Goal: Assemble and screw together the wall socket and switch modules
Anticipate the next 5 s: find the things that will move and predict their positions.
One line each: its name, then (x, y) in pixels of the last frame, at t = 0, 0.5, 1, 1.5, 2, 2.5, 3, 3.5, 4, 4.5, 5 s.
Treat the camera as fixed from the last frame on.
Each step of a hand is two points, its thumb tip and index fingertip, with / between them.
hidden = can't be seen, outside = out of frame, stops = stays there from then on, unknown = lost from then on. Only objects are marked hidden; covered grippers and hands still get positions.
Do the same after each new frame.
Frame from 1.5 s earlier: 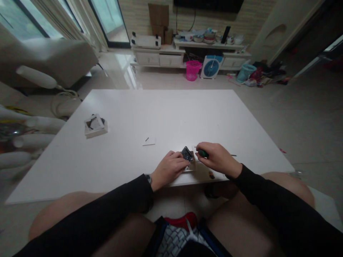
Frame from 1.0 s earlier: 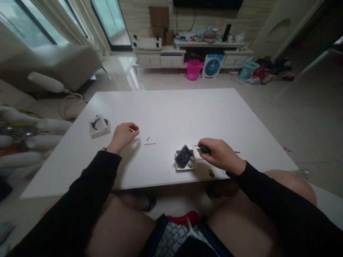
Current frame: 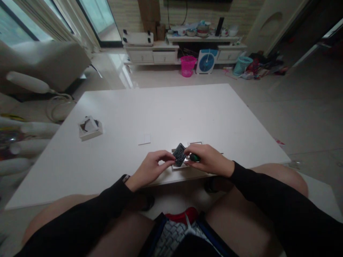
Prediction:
green-handled screwdriver: (196, 158) (189, 169) (190, 162) (192, 161) (196, 152) (194, 152) (192, 158) (197, 155) (195, 156) (201, 151) (203, 143)
white switch rocker: (147, 138) (147, 138) (147, 138) (148, 138) (167, 152) (183, 155) (184, 160) (184, 158) (184, 158) (184, 158) (180, 156)
white switch rocker: (141, 140) (141, 140) (141, 140) (141, 140) (141, 140) (142, 140) (143, 140) (162, 148) (181, 157) (181, 164) (179, 164)
left hand: (174, 161)/(176, 161) (178, 168)/(178, 165) (150, 144)/(150, 133) (151, 144)/(152, 134) (169, 160)/(169, 149) (157, 144)/(157, 134) (146, 147)/(147, 137) (163, 147)/(163, 142) (180, 164)/(186, 158) (177, 171)/(177, 144) (174, 170)/(175, 145)
right hand: (186, 162)/(185, 158) (186, 168)/(182, 170) (193, 163)/(189, 165) (190, 163)/(188, 163) (182, 158)/(183, 155) (186, 157)/(187, 157) (189, 161)/(187, 159) (193, 156)/(192, 155) (190, 159)/(187, 156) (197, 155)/(197, 153) (202, 154)/(199, 142)

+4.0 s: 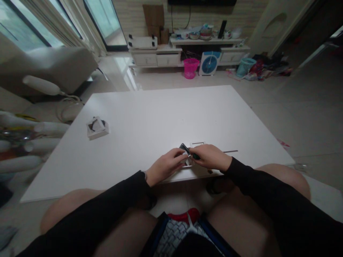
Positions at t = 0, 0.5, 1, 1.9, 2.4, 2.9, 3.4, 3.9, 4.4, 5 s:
green-handled screwdriver: (197, 156) (203, 152) (205, 144) (196, 147) (208, 133) (199, 152) (200, 151) (199, 149) (196, 143) (196, 139)
white switch back box: (185, 163) (183, 162) (180, 162) (174, 163) (174, 166) (175, 166) (175, 166) (176, 164) (176, 160) (168, 146)
black switch module: (185, 151) (180, 154) (178, 154) (174, 155) (176, 156) (174, 157) (174, 157) (175, 155) (176, 150) (164, 138)
white switch rocker: (186, 158) (186, 158) (182, 156) (179, 159) (179, 162) hidden hidden hidden hidden hidden
white switch rocker: (184, 156) (183, 164) (181, 163) (175, 164) (174, 166) hidden hidden hidden hidden hidden
white switch cover frame: (198, 146) (198, 146) (198, 146) (193, 150) (197, 142) (181, 152) (184, 155) (181, 153) (176, 153) (161, 138)
left hand: (183, 164)/(189, 157) (179, 171)/(180, 144) (176, 170)/(177, 145) (169, 168)/(178, 152) (167, 169)/(180, 151) (168, 168)/(179, 152) (168, 170)/(178, 147) (169, 168)/(179, 149) (171, 165)/(172, 151) (164, 152)/(159, 140)
right hand: (193, 158)/(190, 156) (200, 155)/(199, 154) (204, 154)/(201, 142) (194, 159)/(194, 144) (196, 136)/(201, 137) (184, 146)/(185, 149) (185, 146)/(184, 145) (185, 148)/(184, 147) (186, 145)/(186, 145) (189, 142)/(189, 142)

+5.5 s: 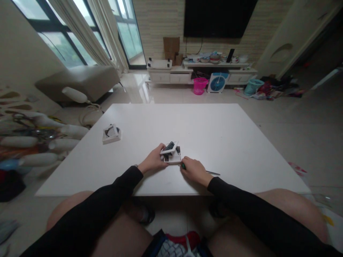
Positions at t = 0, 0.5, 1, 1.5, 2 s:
green-handled screwdriver: (184, 166) (188, 164) (193, 158) (199, 163) (203, 170)
white switch back box: (173, 157) (174, 159) (173, 158) (140, 151) (101, 157)
black switch module: (169, 149) (170, 151) (168, 151) (134, 148) (94, 153)
white switch cover frame: (169, 148) (170, 150) (169, 149) (132, 144) (93, 150)
left hand: (168, 164)/(166, 153) (169, 165)/(167, 154) (167, 164)/(164, 153) (138, 161)/(131, 149) (95, 166)/(89, 154)
right hand: (182, 168)/(183, 167) (186, 167)/(186, 166) (189, 160)/(188, 160) (195, 164)/(195, 165) (198, 170)/(198, 171)

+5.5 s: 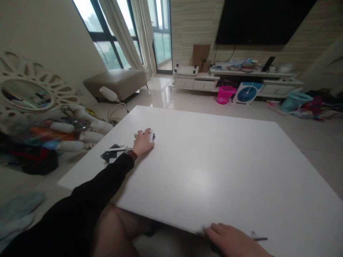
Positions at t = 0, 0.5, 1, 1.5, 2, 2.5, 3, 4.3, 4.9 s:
green-handled screwdriver: hidden (216, 247) (216, 241) (215, 244) (216, 247) (215, 246) (217, 246) (248, 212) (249, 202)
cream socket back box: (150, 141) (179, 168) (196, 191) (192, 189) (192, 189) (192, 189) (192, 189) (192, 189) (194, 192)
black and white socket module: (151, 136) (181, 162) (197, 184) (196, 184) (199, 183) (170, 161) (177, 166) stops
white socket cover frame: (151, 136) (181, 162) (198, 183) (197, 182) (200, 181) (171, 159) (176, 163) (162, 155) (162, 155)
left hand: (153, 143)/(149, 130) (183, 177)/(183, 152) (192, 198)/(194, 178) (195, 183)/(195, 172) (197, 176)/(194, 178) (172, 153)/(166, 157) (177, 157)/(172, 162) (179, 172)/(179, 163) (183, 199)/(193, 190)

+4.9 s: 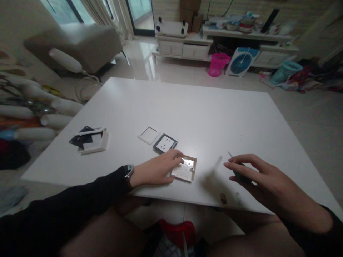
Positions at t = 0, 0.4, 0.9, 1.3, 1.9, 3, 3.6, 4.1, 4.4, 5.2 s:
green-handled screwdriver: (240, 173) (239, 168) (248, 186) (244, 188) (239, 190) (218, 152) (215, 157) stops
cream socket back box: (184, 168) (187, 169) (186, 155) (188, 155) (196, 165) stops
black and white socket module: (166, 144) (166, 144) (166, 144) (166, 144) (166, 144) (166, 146) (171, 156) (172, 157) (172, 158) (173, 160)
left hand: (174, 176)/(183, 167) (180, 181)/(194, 163) (179, 146)/(191, 150) (187, 154)/(190, 155) (194, 183)/(198, 152) (167, 156)/(171, 140) (170, 169)/(178, 143) (171, 169)/(180, 139) (171, 170)/(181, 140) (172, 171)/(183, 143)
right hand: (235, 175)/(222, 166) (237, 181)/(218, 175) (238, 186)/(221, 180) (235, 190)/(219, 183) (233, 192)/(217, 185) (223, 166)/(210, 171) (215, 175)/(210, 175) (214, 176)/(208, 174) stops

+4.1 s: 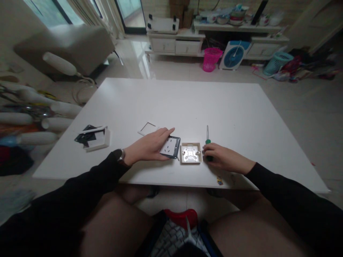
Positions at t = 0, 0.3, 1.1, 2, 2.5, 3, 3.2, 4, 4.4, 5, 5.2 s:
black and white socket module: (170, 146) (171, 147) (171, 149) (186, 158) (194, 157) (194, 156) (205, 141) (193, 151) (191, 153) stops
left hand: (170, 157)/(177, 130) (170, 158)/(178, 130) (171, 159)/(180, 133) (186, 172)/(189, 135) (189, 163)/(184, 155) (189, 163)/(184, 157) (184, 155)/(183, 146) (184, 164)/(188, 143) (181, 164)/(188, 145) stops
right hand: (209, 162)/(204, 161) (209, 161)/(204, 160) (208, 162)/(204, 160) (197, 162)/(193, 161) (201, 163)/(198, 164) (200, 163)/(199, 163) (212, 147)/(212, 151) (197, 153)/(202, 158) (197, 156)/(200, 150) (196, 164)/(195, 149) (196, 165)/(195, 149)

